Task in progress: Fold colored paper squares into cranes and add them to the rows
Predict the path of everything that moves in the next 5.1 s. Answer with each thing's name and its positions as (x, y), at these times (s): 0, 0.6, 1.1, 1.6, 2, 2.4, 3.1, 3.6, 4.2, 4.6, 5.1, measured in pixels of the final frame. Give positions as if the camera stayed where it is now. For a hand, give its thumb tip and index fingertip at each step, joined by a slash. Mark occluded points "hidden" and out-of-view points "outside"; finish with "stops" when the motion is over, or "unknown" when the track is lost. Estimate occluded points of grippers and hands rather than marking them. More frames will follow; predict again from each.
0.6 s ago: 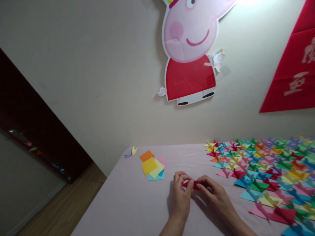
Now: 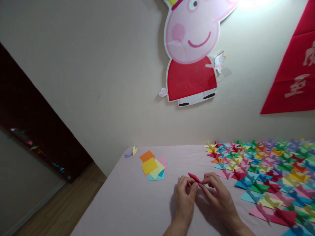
red folded origami paper: (195, 179) (199, 182) (198, 182) (197, 186) (198, 187) (195, 182) (197, 193) (196, 197) (196, 199) (198, 203) (197, 203)
left hand: (194, 182)/(196, 186) (193, 181)/(196, 186) (193, 183)/(195, 183) (193, 182)/(195, 185) (193, 183)/(195, 186) (195, 185)/(195, 185) (193, 194)/(195, 198) (198, 216)/(199, 208) (196, 218)/(199, 201) (200, 223)/(201, 203) (200, 230)/(199, 205)
right hand: (201, 183)/(203, 187) (201, 185)/(198, 180) (198, 184)/(197, 183) (198, 184)/(200, 188) (196, 186)/(194, 185) (198, 182)/(200, 185) (196, 185)/(198, 190) (197, 188)/(195, 191) (207, 200)/(197, 190) (202, 203)/(201, 207) (199, 206)/(200, 210)

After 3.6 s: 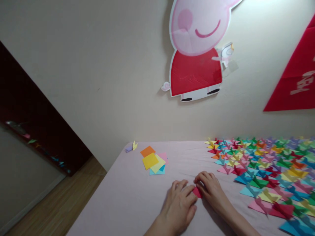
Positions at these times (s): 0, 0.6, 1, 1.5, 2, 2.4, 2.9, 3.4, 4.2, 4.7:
left hand: (198, 209)/(199, 201) (196, 211)/(199, 195) (200, 216)/(202, 197) (200, 221)/(200, 199) (199, 219)/(200, 206) (199, 220)/(201, 205) (200, 219)/(201, 207) (199, 218)/(202, 205) (199, 219)/(202, 207) (199, 219)/(203, 205)
right hand: (198, 183)/(195, 185) (207, 194)/(197, 185) (202, 196)/(201, 200) (200, 199)/(200, 204) (201, 194)/(204, 200) (201, 194)/(202, 198) (201, 194)/(202, 198) (201, 194)/(202, 198) (201, 193)/(201, 196) (202, 196)/(200, 193)

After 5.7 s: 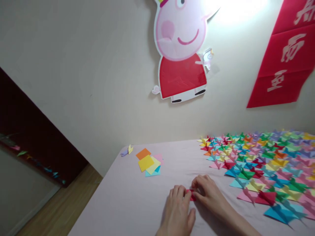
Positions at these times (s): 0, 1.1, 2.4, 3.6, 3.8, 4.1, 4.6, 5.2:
left hand: (193, 211)/(194, 196) (192, 200)/(193, 198) (188, 195)/(190, 198) stops
right hand: (195, 191)/(193, 190) (196, 196)/(193, 198) (196, 196)/(195, 198) (195, 193)/(195, 198) (196, 194)/(195, 197) (196, 193)/(195, 197) (196, 193)/(194, 196) (197, 194)/(193, 195)

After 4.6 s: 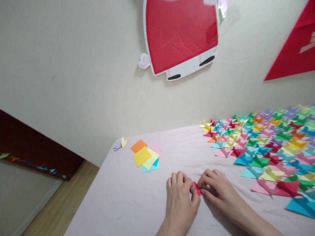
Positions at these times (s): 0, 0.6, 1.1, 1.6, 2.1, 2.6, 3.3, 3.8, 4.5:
left hand: (191, 190)/(194, 191) (191, 191)/(195, 189) (189, 193)/(195, 191) (188, 195)/(194, 190) (190, 193)/(193, 186) (190, 192)/(192, 185) (197, 207)/(204, 199) (201, 207)/(204, 200) (202, 210)/(206, 199)
right hand: (201, 188)/(199, 191) (203, 189)/(198, 190) (199, 188)/(198, 191) (206, 188)/(199, 190) (203, 187)/(197, 184) unknown

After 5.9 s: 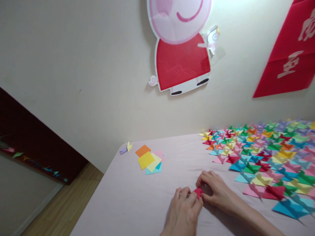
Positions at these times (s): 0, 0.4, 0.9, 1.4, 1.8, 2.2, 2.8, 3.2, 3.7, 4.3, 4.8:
red folded origami paper: (198, 193) (198, 193) (197, 197) (197, 198) (197, 200) (197, 197) stops
left hand: (200, 209)/(203, 199) (200, 208)/(203, 197) (192, 205)/(198, 195) (195, 205)/(200, 202) (195, 205)/(199, 200) (193, 200)/(197, 202) (190, 197)/(193, 200) (190, 198)/(193, 200) (190, 197)/(193, 197) stops
right hand: (205, 193)/(200, 189) (208, 191)/(199, 188) (207, 188)/(201, 185) (203, 195)/(198, 191) (203, 198)/(199, 198) (204, 198)/(198, 200) (198, 196)/(199, 200) (198, 195)/(200, 200) (201, 196)/(199, 197) (201, 196)/(199, 198) (204, 196)/(198, 197)

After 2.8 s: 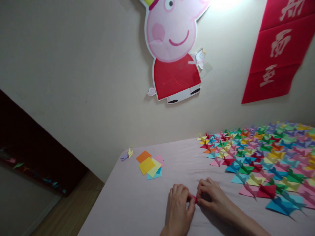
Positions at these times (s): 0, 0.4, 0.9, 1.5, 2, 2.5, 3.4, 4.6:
red folded origami paper: (194, 199) (194, 198) (196, 199) (196, 199) (194, 199) (195, 200) (194, 200) (191, 187)
left hand: (190, 200)/(193, 203) (190, 201)/(193, 202) (190, 200)/(193, 199) (190, 199)/(193, 198) (189, 201)/(193, 198) (190, 200)/(194, 200) (189, 204)/(193, 199) (188, 188)/(191, 189)
right hand: (198, 198)/(199, 202) (198, 198)/(199, 202) (201, 198)/(199, 200) (200, 199)/(198, 200) (203, 198)/(197, 200) (198, 198)/(197, 200) (203, 199)/(198, 199) (193, 186)/(194, 190)

